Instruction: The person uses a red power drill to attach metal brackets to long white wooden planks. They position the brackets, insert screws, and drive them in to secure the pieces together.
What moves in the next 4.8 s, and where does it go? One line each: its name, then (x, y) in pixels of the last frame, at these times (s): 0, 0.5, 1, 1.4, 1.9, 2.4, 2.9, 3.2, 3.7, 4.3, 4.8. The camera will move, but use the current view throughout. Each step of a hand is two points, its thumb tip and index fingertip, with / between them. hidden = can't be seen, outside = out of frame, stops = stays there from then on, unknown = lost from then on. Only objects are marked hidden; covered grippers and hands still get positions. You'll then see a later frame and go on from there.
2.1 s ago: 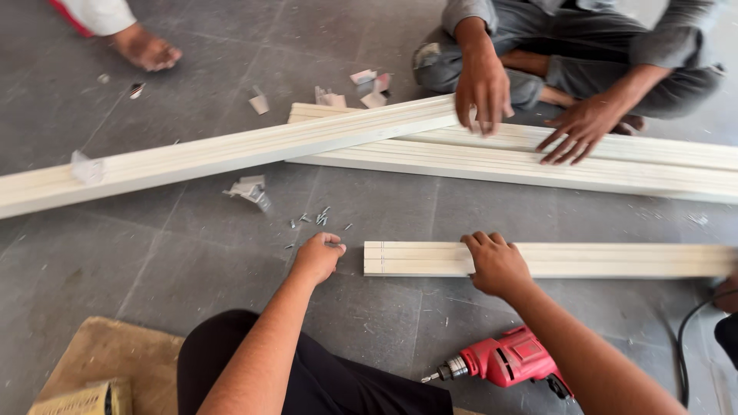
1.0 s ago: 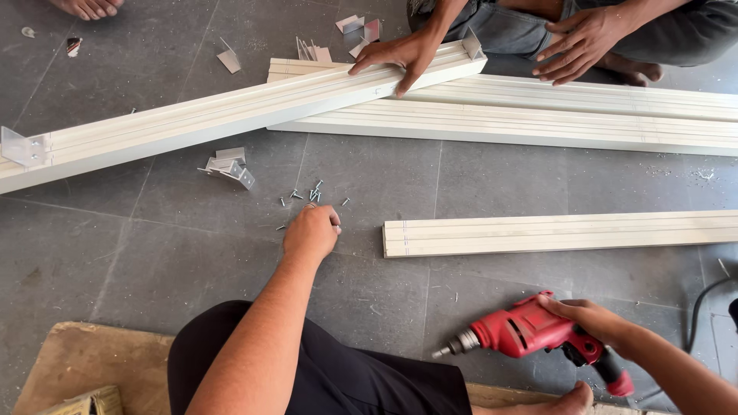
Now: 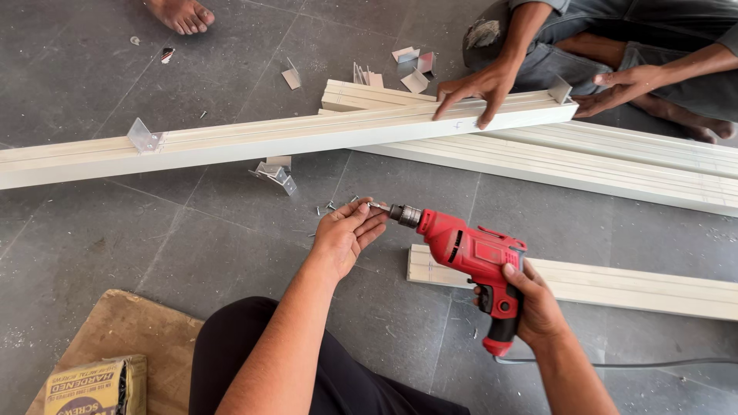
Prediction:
red power drill: (479, 254) (479, 248) (514, 234) (595, 235) (604, 266) (590, 260) stops
metal angle bracket: (285, 183) (285, 183) (287, 185) (338, 214) (405, 263) (420, 259) stops
small silver screw: (371, 205) (366, 213) (408, 167) (431, 190) (430, 210) (436, 209) (438, 208) (436, 212) stops
left hand: (364, 204)/(373, 202) (359, 208)/(368, 209) (298, 193)/(280, 170) (342, 228)/(329, 219) (397, 265)/(400, 246) (416, 263)/(417, 243) (421, 280)/(422, 244) stops
right hand: (506, 265)/(492, 250) (509, 271)/(490, 245) (548, 251)/(520, 233) (624, 254)/(591, 242) (634, 292)/(606, 270) (616, 284)/(591, 276) (615, 279)/(591, 274) (615, 282)/(592, 273) (617, 287)/(595, 279) (615, 285)/(594, 279) (615, 282)/(590, 265)

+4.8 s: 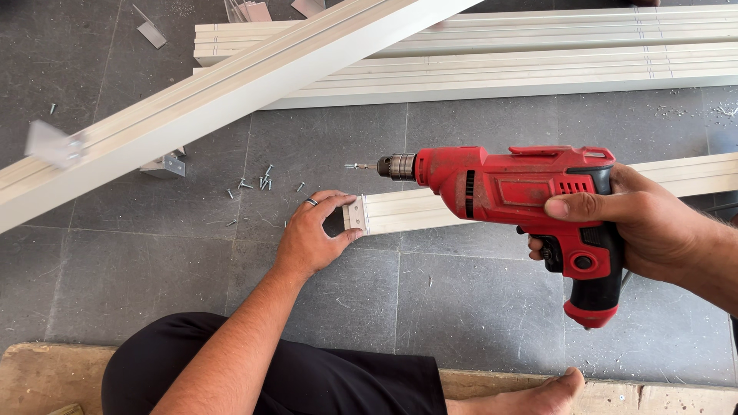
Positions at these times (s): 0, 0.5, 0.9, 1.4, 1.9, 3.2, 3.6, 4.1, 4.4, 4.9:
red power drill: (515, 190) (519, 192) (468, 177) (403, 175) (400, 177) (366, 188) (363, 190) (354, 202) (354, 197) (340, 181)
small silver screw: (351, 166) (353, 177) (350, 206) (330, 209) (330, 212) hidden hidden hidden hidden hidden
right hand: (550, 202)/(528, 183) (553, 206)/(542, 183) (468, 213)/(461, 156) (397, 211)/(403, 152) (405, 214)/(404, 154) (384, 232)/(374, 161) (389, 231)/(371, 164) (389, 233)/(359, 171) (392, 233)/(362, 173) (390, 213)/(370, 181)

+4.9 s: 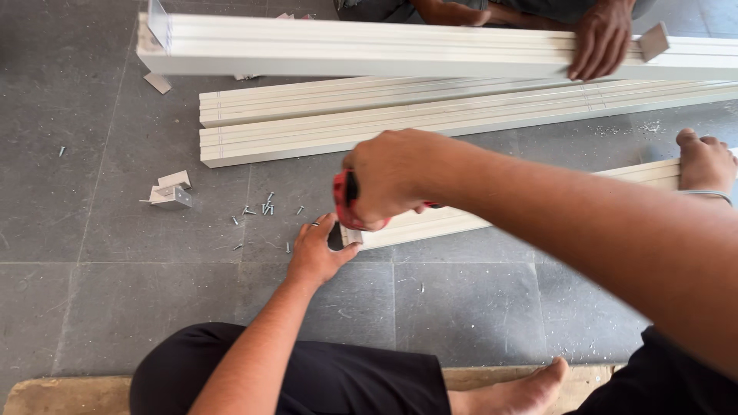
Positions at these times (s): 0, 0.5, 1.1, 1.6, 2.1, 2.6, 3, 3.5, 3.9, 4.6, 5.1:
red power drill: (347, 198) (342, 193) (339, 200) (475, 236) (469, 260) (457, 260) (468, 212) (437, 194) (431, 186) (477, 203) (445, 220)
left hand: (360, 246)/(342, 211) (362, 245)/(348, 211) (363, 244)/(350, 211) (361, 244)/(355, 209) (360, 246)/(352, 210) (358, 246)/(352, 211) (336, 235)/(335, 198) (251, 207)/(241, 189) (267, 206)/(260, 196) (326, 227)/(331, 221) (317, 212)/(332, 214)
right hand: (391, 221)/(370, 198) (394, 225)/(390, 211) (383, 229)/(375, 209) (469, 249)/(475, 233) (461, 270)/(467, 256) (453, 271)/(462, 258) (461, 236)/(473, 193) (438, 221)/(445, 177) (443, 215)/(441, 174) (478, 234)/(473, 182) (460, 260)/(443, 188)

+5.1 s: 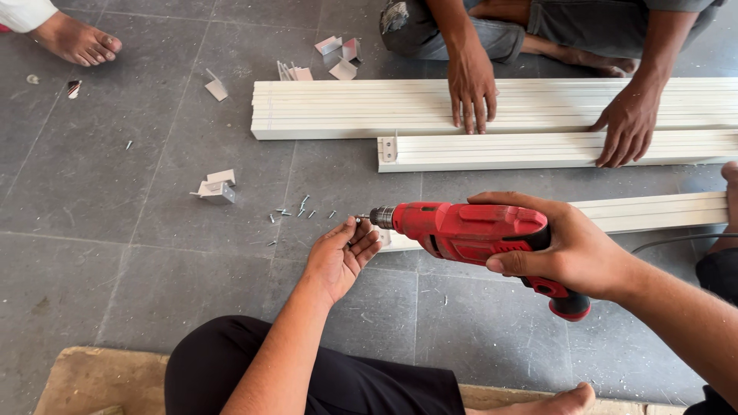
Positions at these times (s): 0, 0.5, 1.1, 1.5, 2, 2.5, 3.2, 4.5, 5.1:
red power drill: (475, 231) (472, 241) (431, 204) (406, 206) (398, 215) (394, 216) stops
small silver screw: (359, 217) (373, 229) (375, 225) hidden hidden hidden hidden hidden hidden
left hand: (349, 218)/(364, 221) (362, 224)/(374, 227) (379, 252)/(383, 227) (386, 256)/(383, 231) (396, 253)/(388, 215) (397, 253)/(390, 228) (399, 255)/(390, 226) (397, 256)/(387, 226) (397, 261)/(384, 238)
right hand: (489, 269)/(475, 201) (483, 284)/(466, 212) (433, 235)/(434, 193) (420, 234)/(414, 192) (419, 245)/(411, 205) stops

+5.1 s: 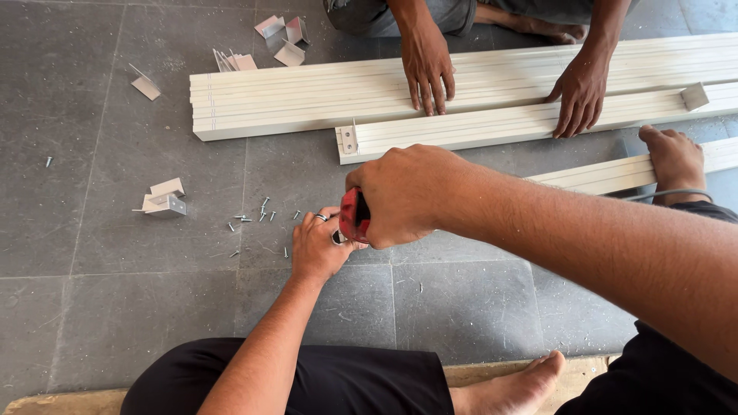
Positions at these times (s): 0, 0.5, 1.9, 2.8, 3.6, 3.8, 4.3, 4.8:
red power drill: (355, 216) (351, 224) (445, 168) (514, 186) (476, 206) (482, 217) (502, 275) (489, 279)
metal angle bracket: (340, 237) (340, 237) (346, 217) stops
small silver screw: hidden hidden hidden (244, 216) (337, 205) (348, 217) (395, 274) (400, 278)
left hand: (368, 250)/(353, 228) (367, 245)/(356, 220) (319, 232)/(303, 193) (245, 209)/(239, 209) (329, 207)/(336, 201) (338, 218)/(347, 215) (388, 267)/(391, 265) (394, 270)/(394, 265)
right hand: (386, 241)/(370, 198) (369, 245)/(367, 207) (440, 188)/(441, 161) (521, 198)/(514, 183) (499, 217)/(473, 183) (500, 226)/(478, 195) (508, 241)/(502, 277) (503, 245)/(532, 262)

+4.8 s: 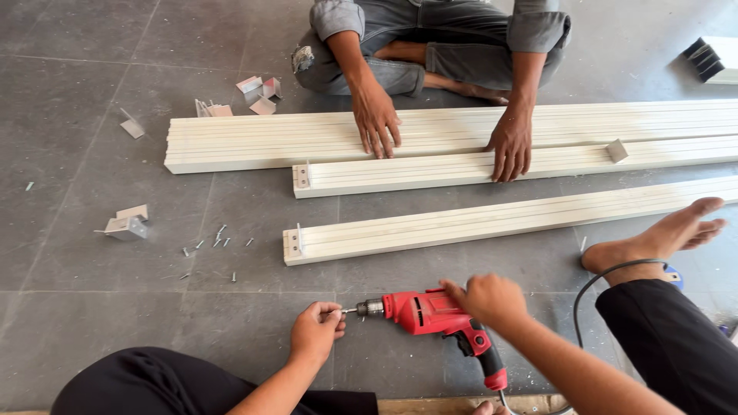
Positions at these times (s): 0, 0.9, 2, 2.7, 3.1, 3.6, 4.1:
long white plank: (513, 218) (452, 236) (365, 279) (280, 273) (268, 275) (239, 280) (247, 284)
metal angle bracket: (294, 242) (294, 242) (116, 325) outside outside outside hidden
left hand: (342, 304)/(344, 300) (233, 261)/(229, 253) (276, 324)/(273, 274) (149, 312)/(134, 265) (187, 319)/(178, 269) (145, 235)/(95, 221) (139, 222)/(122, 219)
right hand: (446, 282)/(476, 300) (380, 266)/(369, 228) (367, 295)/(362, 259) (346, 271)/(351, 228) (316, 293)/(324, 246) (266, 299)/(278, 253) (272, 305)/(281, 255)

